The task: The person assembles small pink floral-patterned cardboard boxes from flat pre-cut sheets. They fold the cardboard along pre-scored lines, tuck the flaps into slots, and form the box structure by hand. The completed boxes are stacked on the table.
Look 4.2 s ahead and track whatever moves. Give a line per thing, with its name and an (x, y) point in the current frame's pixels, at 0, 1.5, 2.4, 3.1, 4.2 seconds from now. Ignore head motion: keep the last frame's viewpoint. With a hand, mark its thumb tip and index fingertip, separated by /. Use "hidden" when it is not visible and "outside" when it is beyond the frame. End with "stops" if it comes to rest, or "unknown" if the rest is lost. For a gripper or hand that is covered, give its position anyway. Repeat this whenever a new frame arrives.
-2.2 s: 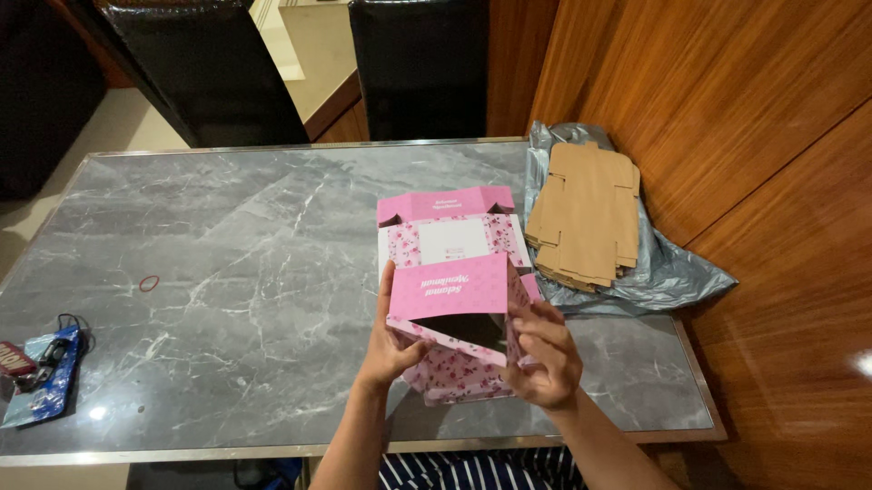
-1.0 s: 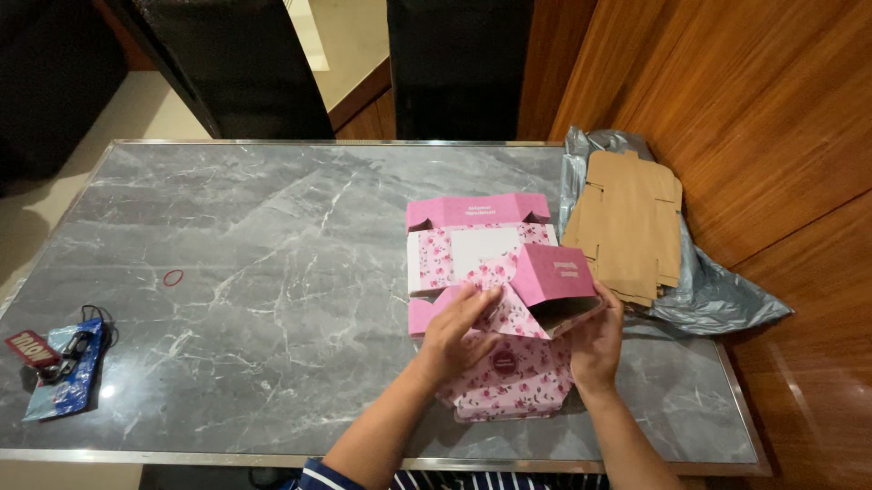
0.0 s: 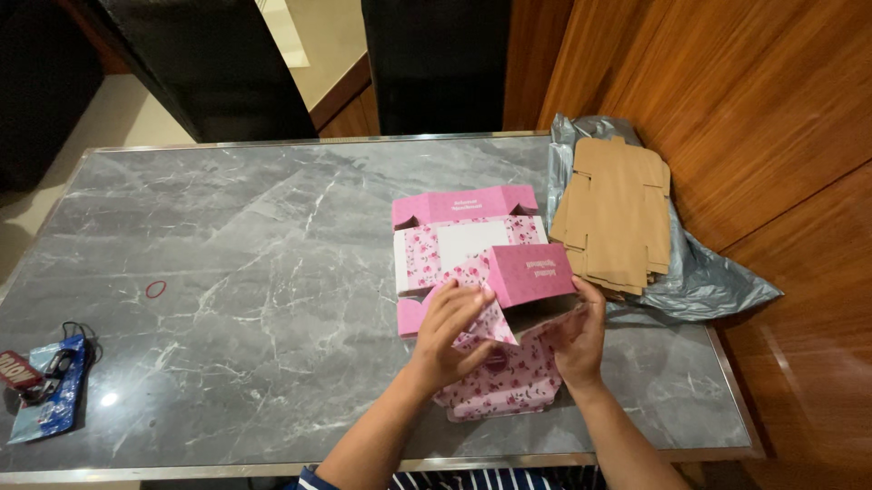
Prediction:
pink floral cardboard box: (507, 293) (475, 283) (485, 299) (487, 304) (490, 292)
left hand: (495, 339)/(485, 297) (452, 324)/(420, 236) (449, 307)/(434, 246) (461, 327)/(431, 244) (466, 311)/(432, 252)
right hand: (544, 322)/(574, 280) (536, 323)/(564, 277) (537, 319)/(541, 265) (539, 314)/(537, 263) (539, 304)/(545, 266)

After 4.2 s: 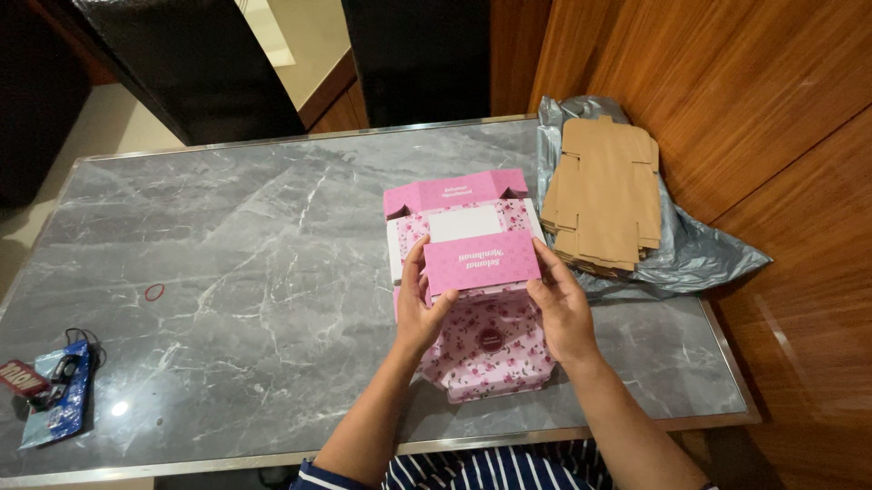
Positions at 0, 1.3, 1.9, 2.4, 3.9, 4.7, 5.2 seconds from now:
left hand: (457, 291)/(423, 237) (444, 304)/(428, 241) (421, 298)/(430, 248) (428, 298)/(437, 260) (411, 302)/(424, 246) (458, 324)/(444, 254) (455, 306)/(445, 258)
right hand: (529, 280)/(534, 244) (523, 289)/(528, 245) (519, 275)/(532, 247) (522, 275)/(537, 252) (520, 291)/(528, 263) (546, 263)/(548, 246) (535, 267)/(534, 244)

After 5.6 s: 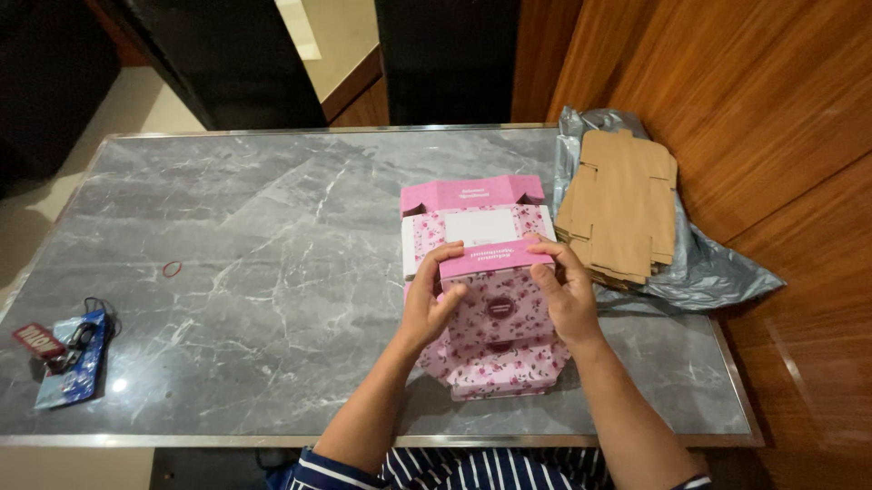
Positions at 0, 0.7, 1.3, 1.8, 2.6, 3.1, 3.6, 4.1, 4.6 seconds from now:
pink floral cardboard box: (496, 289) (312, 229) stops
pink floral pre-cut box sheet: (478, 231) (478, 231) (483, 284) (500, 259) (461, 226) (473, 225) (466, 237) (488, 273) (487, 269)
left hand: (464, 287)/(458, 253) (297, 248)/(240, 255) (391, 263)/(358, 237) (397, 271)/(374, 239) (495, 339)/(493, 301) (474, 335)/(484, 306) (452, 351)/(462, 324) (439, 387)/(449, 346) (443, 304)/(430, 291)
right hand: (535, 267)/(534, 246) (526, 270)/(528, 244) (467, 400)/(450, 348) (580, 297)/(566, 298) (559, 322)/(582, 279) (484, 394)/(484, 333) (541, 350)/(542, 309) (557, 366)/(553, 363) (480, 361)/(474, 316)

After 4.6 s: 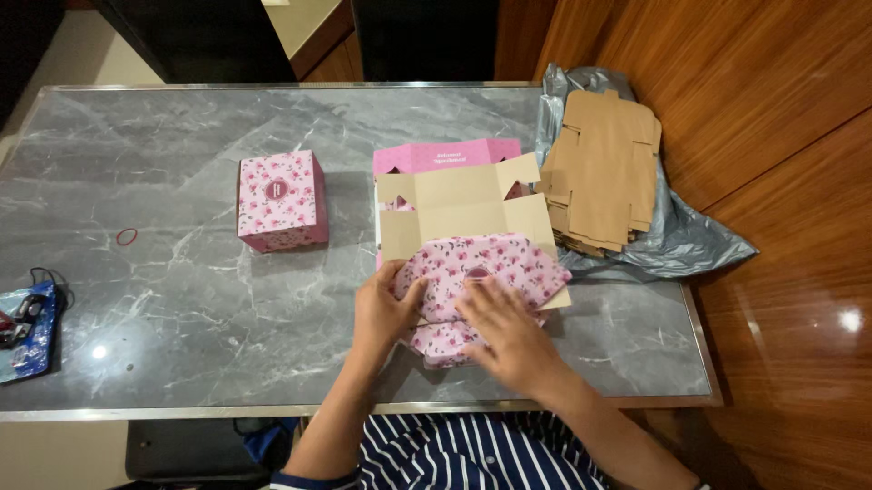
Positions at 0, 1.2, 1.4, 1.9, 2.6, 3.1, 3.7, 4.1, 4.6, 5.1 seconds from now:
pink floral pre-cut box sheet: (467, 248) (462, 283) (468, 268) (464, 279) (459, 277) (463, 297) (460, 313) (464, 295) (471, 295) (475, 292)
left hand: (423, 282)/(410, 268) (398, 312)/(383, 312) (421, 271)/(380, 235) (496, 303)/(482, 247) (348, 287)/(346, 240) (328, 319)/(369, 322) (351, 335)/(381, 328) (363, 336)/(383, 330) (349, 301)/(325, 282) (395, 322)/(357, 280)
right hand: (461, 341)/(455, 296) (543, 331)/(536, 319) (539, 300)/(534, 295) (524, 312)/(531, 274) (513, 365)/(509, 370) (521, 238)/(528, 200) (478, 308)/(471, 263) (600, 239)/(626, 209) (614, 272)/(600, 249) (612, 316)/(596, 283)

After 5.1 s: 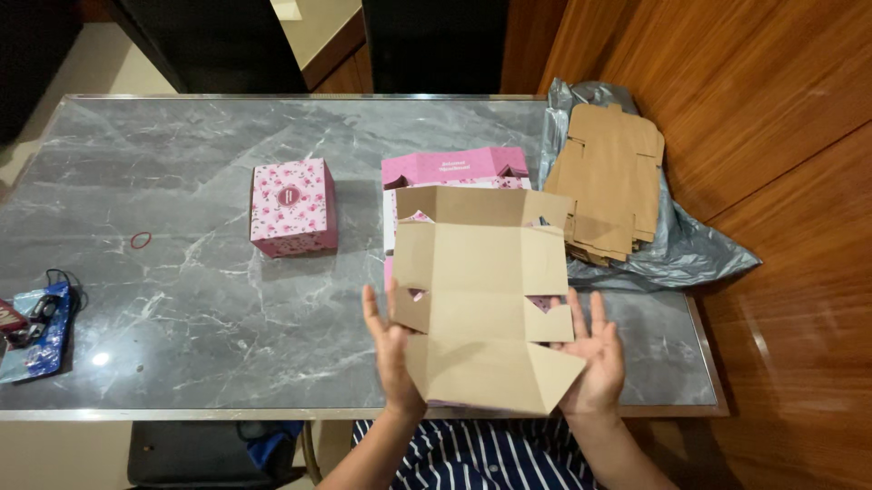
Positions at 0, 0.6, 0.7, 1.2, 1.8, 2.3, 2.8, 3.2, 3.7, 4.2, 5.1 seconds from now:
pink floral pre-cut box sheet: (480, 299) (472, 255) (472, 254) (477, 260) (482, 260) (482, 277) (487, 268) (478, 266) (461, 241) (481, 242) (482, 221)
left hand: (402, 327)/(364, 286) (497, 318)/(464, 257) (504, 324)/(468, 262) (395, 256)/(376, 220) (354, 170)/(379, 145) (484, 224)/(476, 190) (423, 202)/(441, 179) (400, 217)/(398, 210) (376, 283)/(369, 281) (502, 346)/(503, 309) (501, 274)/(485, 253)
right hand: (613, 324)/(597, 293) (475, 306)/(475, 261) (478, 305)/(475, 265) (573, 245)/(588, 222) (596, 169)/(573, 149) (487, 211)/(481, 178) (575, 248)/(577, 211) (530, 411)/(517, 362) (584, 299)/(602, 272) (513, 326)/(519, 283) (452, 366)/(434, 341)

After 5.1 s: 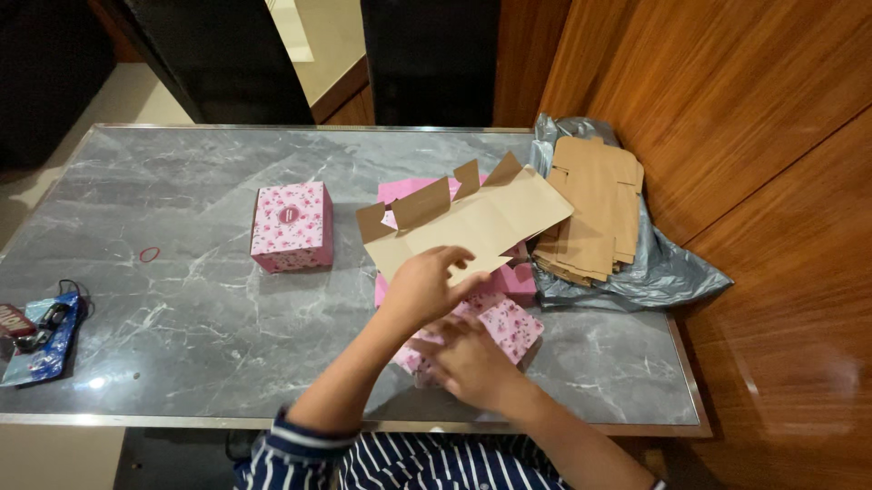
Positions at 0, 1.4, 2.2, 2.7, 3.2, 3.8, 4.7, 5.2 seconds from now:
pink floral pre-cut box sheet: (463, 229) (485, 240) (470, 258) (476, 221) (495, 246) (488, 232) (473, 227) (500, 255)
left hand: (480, 279)/(467, 260) (525, 278)/(522, 249) (521, 301)/(518, 268) (459, 290)/(470, 282) (454, 285)/(453, 261) (474, 298)/(474, 283) (481, 298)/(488, 285) (406, 294)/(463, 250)
right hand: (433, 369)/(416, 344) (534, 303)/(545, 281) (526, 312)/(531, 286) (517, 287)/(521, 255) (536, 263)/(551, 244) (513, 279)/(518, 266) (497, 291)/(497, 261) (500, 300)/(508, 274)

